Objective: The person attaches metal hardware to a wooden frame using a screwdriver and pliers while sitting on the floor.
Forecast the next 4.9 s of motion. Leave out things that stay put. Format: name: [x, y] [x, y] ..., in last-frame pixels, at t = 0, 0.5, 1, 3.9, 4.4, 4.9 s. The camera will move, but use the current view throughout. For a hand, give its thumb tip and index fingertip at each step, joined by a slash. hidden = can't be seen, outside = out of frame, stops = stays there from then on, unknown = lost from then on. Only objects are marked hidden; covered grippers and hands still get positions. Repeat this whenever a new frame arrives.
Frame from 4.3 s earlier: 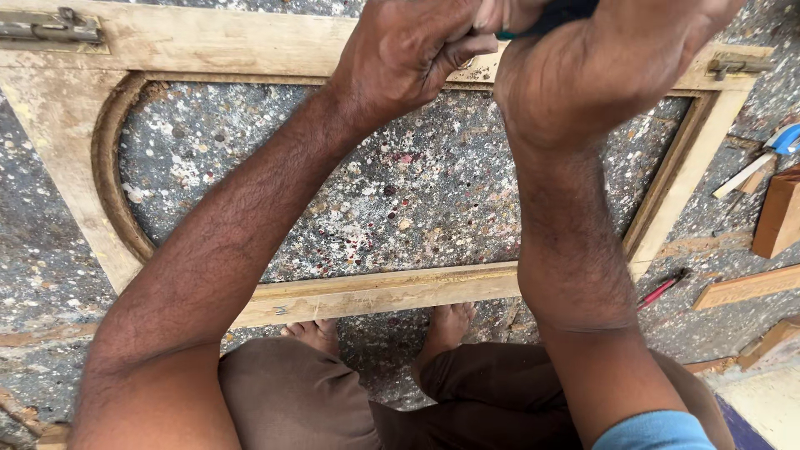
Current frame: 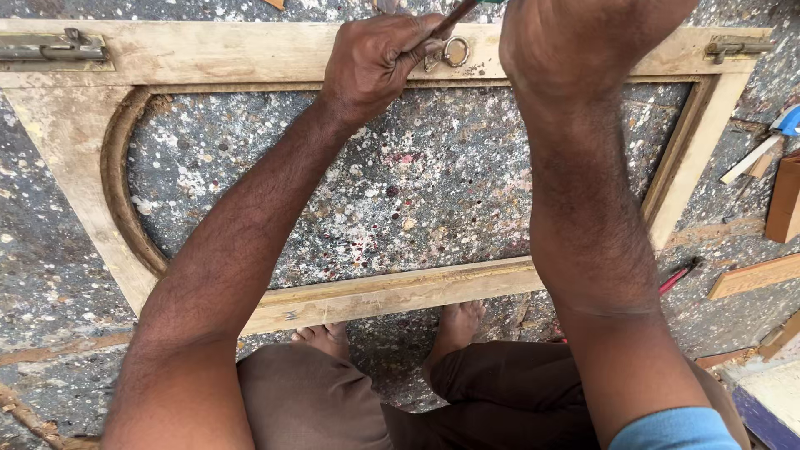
screwdriver with teal handle: [472, 5] [488, 10] [501, 26] [465, 22] [460, 21] [512, 41]
left hand: [437, 42]/[445, 22] [442, 45]/[447, 26] [441, 47]/[451, 22] [452, 41]/[459, 35] [449, 41]/[463, 21] [523, 32]/[515, 34]

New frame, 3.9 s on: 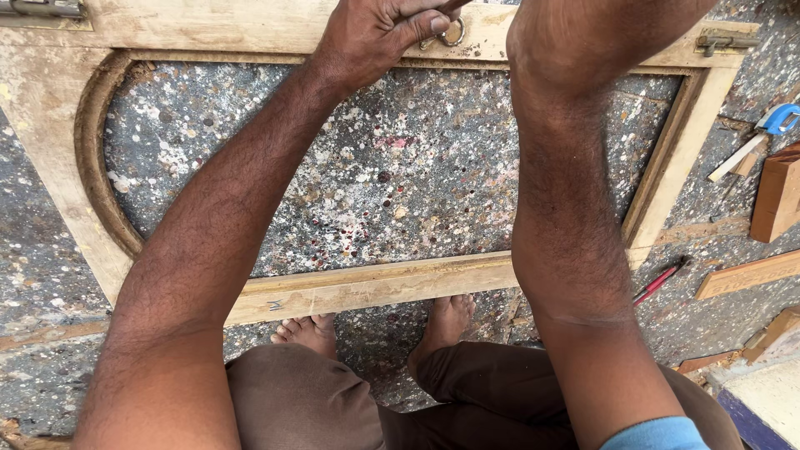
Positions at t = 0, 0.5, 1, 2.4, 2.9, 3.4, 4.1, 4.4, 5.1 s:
screwdriver with teal handle: [458, 4] [452, 1] [502, 10] outside outside [492, 5] [314, 153] [318, 158] [303, 195]
red-handled pincer pliers: [659, 281] [659, 281] [659, 281] [659, 281] [659, 281] [672, 264] [677, 257] [676, 265] [506, 295]
left hand: [444, 23]/[451, 17] [441, 23]/[456, 2] [518, 10]/[509, 15] [495, 9]/[484, 18] outside [483, 20]/[486, 15] [300, 173]/[287, 144] [280, 167]/[261, 141] [447, 250]/[467, 181]

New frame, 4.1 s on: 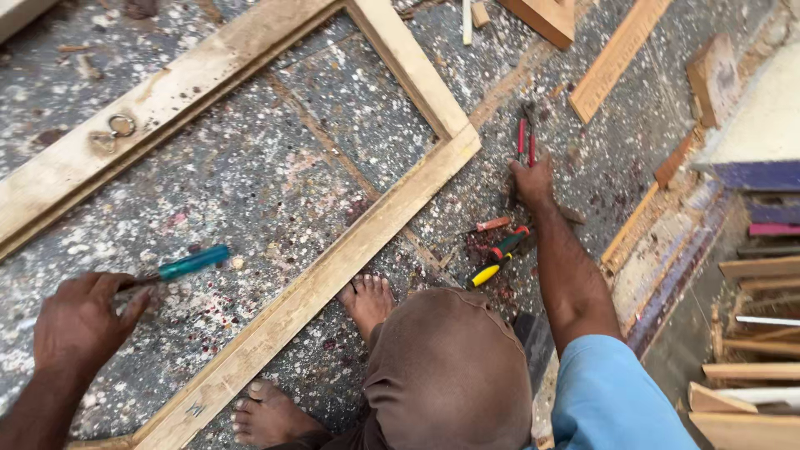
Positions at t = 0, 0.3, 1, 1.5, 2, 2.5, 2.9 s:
screwdriver with teal handle: [148, 278] [140, 281] [70, 325] stops
red-handled pincer pliers: [525, 144] [527, 150] [244, 279] [26, 232] outside outside outside
left hand: [149, 300]/[126, 285] [111, 308]/[85, 300] [224, 285]/[168, 229] [167, 227]/[133, 213] [150, 160]/[40, 80] [146, 147]/[58, 84] [148, 143]/[73, 89]
right hand: [510, 163]/[544, 149] [509, 172]/[517, 159] [318, 255]/[244, 214] [78, 218]/outside [75, 82]/outside [51, 86]/outside [25, 58]/outside

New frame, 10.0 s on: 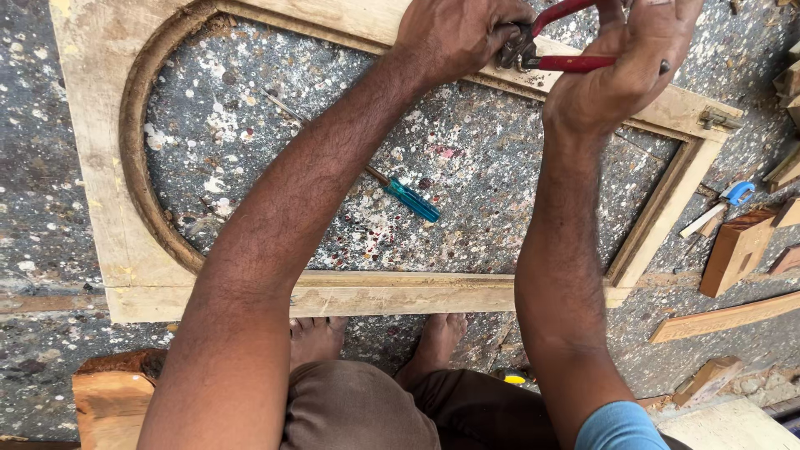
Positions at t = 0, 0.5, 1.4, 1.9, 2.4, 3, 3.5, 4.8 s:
red-handled pincer pliers: [565, 40] [565, 40] [564, 39] [573, 40] [550, 34] [559, 45] [566, 58] [577, 11]
left hand: [517, 33]/[521, 12] [496, 20]/outside [497, 105]/[538, 13] [530, 55]/[534, 14] [510, 31]/[514, 3] [511, 53]/[509, 1] unknown
right hand: [657, 10]/outside [619, 32]/[594, 3] [598, 17]/outside [631, 19]/outside [605, 5]/outside [619, 3]/[580, 3] [602, 27]/[589, 15] outside

